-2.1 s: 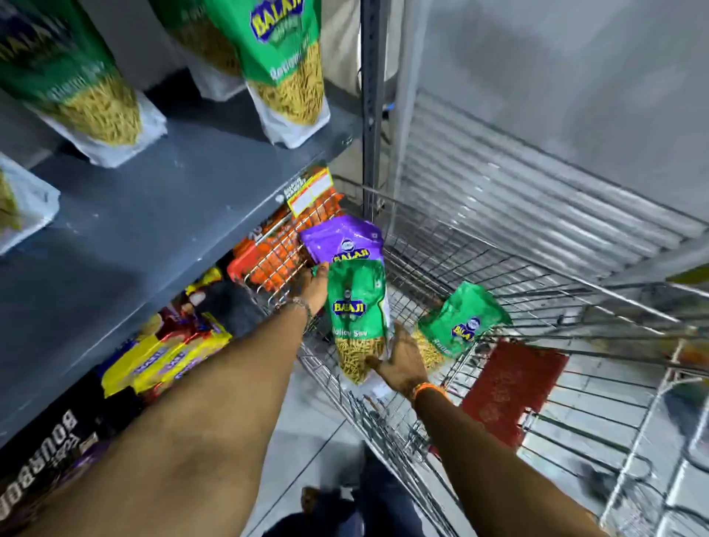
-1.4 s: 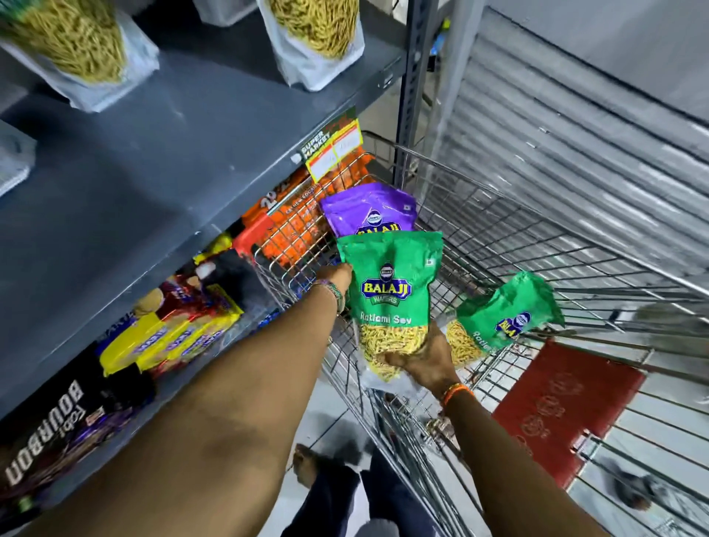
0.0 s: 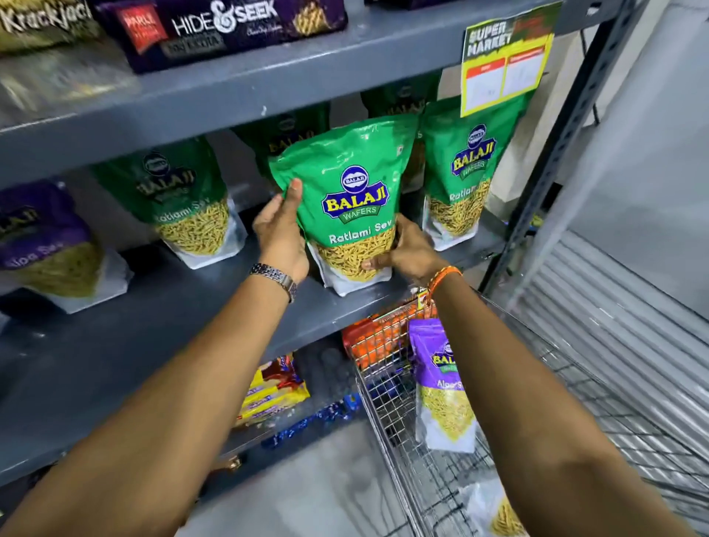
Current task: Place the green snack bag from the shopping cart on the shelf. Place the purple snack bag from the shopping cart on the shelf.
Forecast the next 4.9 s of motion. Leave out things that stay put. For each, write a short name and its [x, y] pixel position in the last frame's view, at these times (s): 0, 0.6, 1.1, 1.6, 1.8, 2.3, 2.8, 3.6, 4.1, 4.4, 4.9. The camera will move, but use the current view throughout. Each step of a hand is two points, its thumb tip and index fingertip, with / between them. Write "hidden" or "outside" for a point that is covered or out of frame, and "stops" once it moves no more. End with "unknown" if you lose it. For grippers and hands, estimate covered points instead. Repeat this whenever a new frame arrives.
purple Balaji Aloo Sev bag: [442, 383] [442, 383] [449, 378] [452, 387] [455, 389] [398, 329] [74, 321] outside outside stops
left hand: [302, 185]/[304, 187] [328, 282]/[316, 270] [428, 351]/[432, 355] [448, 368]/[435, 364] [449, 368]/[438, 361] [355, 312]/[342, 347] outside outside [80, 368]/[56, 359] [311, 331]/[312, 314] [507, 429]/[495, 406]
right hand: [367, 272]/[373, 228] [457, 311]/[471, 281] [447, 410]/[474, 395] [449, 432]/[458, 412] [450, 435]/[462, 413] [415, 401]/[424, 348] [107, 385]/[145, 328] [19, 399]/[59, 337] [224, 344]/[250, 292] [421, 374]/[451, 340] [575, 526]/[589, 518]

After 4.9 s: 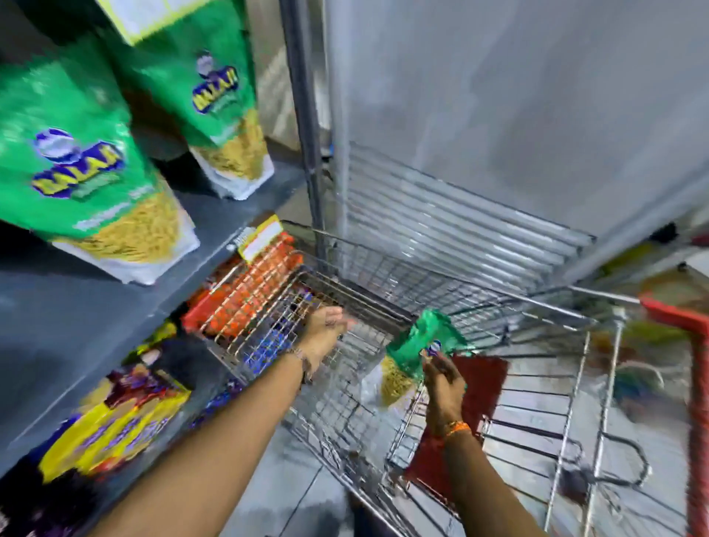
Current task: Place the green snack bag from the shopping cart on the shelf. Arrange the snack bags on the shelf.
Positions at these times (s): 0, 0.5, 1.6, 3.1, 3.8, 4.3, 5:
green Balaji Ratlami Sev bag: [412, 358] [416, 361] [355, 321] outside outside outside outside
left hand: [351, 329]/[341, 315] [390, 407]/[370, 355] [326, 393]/[307, 357] outside [4, 400]/outside [8, 398]/outside outside
right hand: [421, 369]/[427, 358] [427, 363]/[434, 354] [397, 300]/[391, 307] [24, 267]/[111, 212] [95, 290]/[157, 194] [97, 289]/[158, 196] [61, 302]/[142, 218]

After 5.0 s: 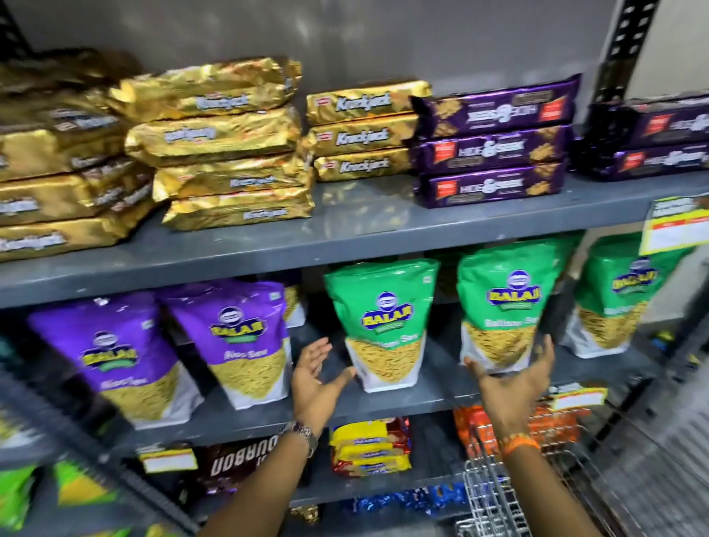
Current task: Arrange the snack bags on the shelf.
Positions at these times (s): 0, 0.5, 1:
left hand: [353, 376]/[330, 348] [224, 397]/[213, 377] [239, 393]/[232, 374]
right hand: [461, 358]/[532, 338] [284, 376]/[296, 344] [284, 372]/[286, 351]

